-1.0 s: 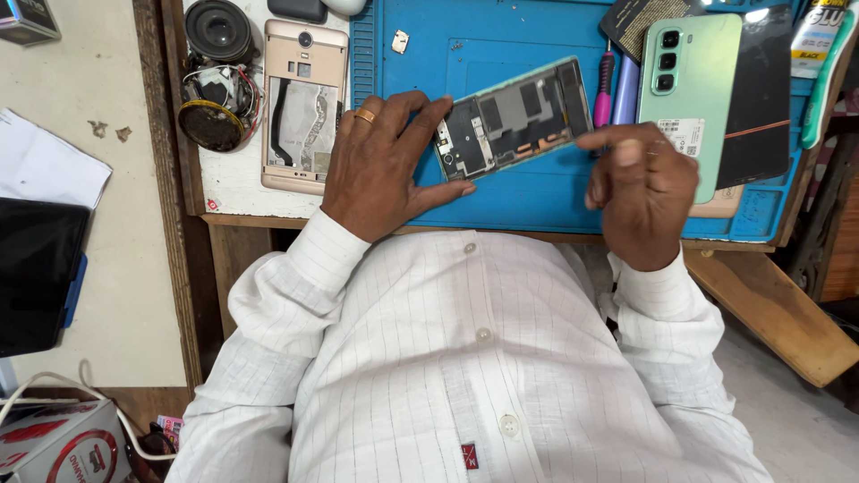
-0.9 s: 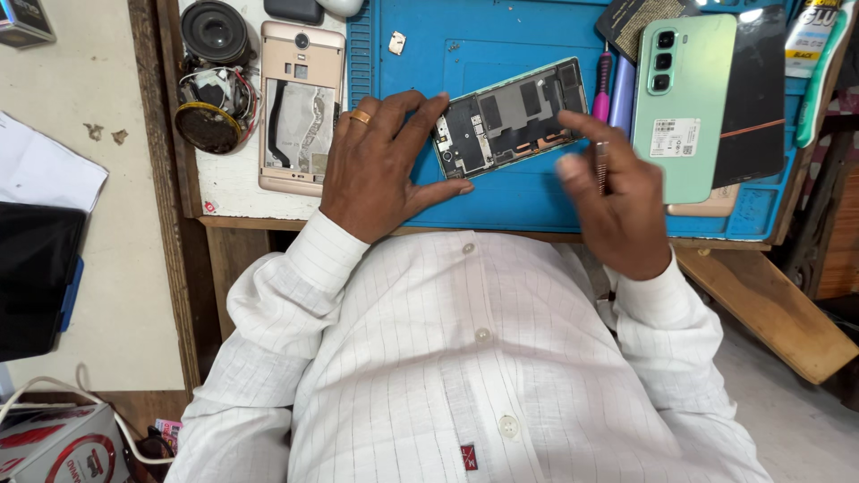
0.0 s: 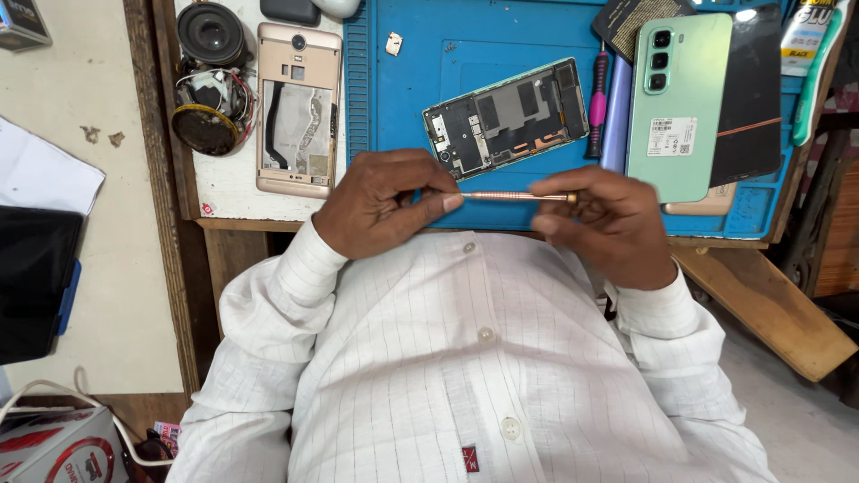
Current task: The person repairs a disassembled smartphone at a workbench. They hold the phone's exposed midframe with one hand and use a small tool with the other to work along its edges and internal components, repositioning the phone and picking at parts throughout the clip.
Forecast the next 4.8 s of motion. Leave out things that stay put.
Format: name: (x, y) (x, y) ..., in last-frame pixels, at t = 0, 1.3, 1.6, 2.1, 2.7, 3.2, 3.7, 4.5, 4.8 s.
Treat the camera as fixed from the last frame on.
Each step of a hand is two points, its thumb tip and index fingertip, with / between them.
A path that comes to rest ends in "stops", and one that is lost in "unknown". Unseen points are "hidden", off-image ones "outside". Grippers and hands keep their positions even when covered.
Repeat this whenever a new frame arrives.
small copper-colored precision screwdriver: (517, 197) (520, 114) (519, 112) (508, 114) (506, 114) (509, 116) (484, 123) (489, 108) (483, 107)
left hand: (458, 205)/(456, 202) (458, 200)/(440, 113) (458, 201)/(440, 114) (458, 200)/(440, 113) (457, 198)/(441, 113) (458, 197)/(441, 111) (455, 188)/(442, 105) (452, 181)/(437, 103) (453, 181)/(437, 102)
right hand: (540, 220)/(536, 189) (510, 126)/(548, 80) (508, 126)/(546, 80) (487, 127)/(526, 72) (486, 132)/(519, 76) (493, 132)/(522, 78) (485, 133)/(496, 82) (482, 126)/(499, 77) (479, 127)/(491, 79)

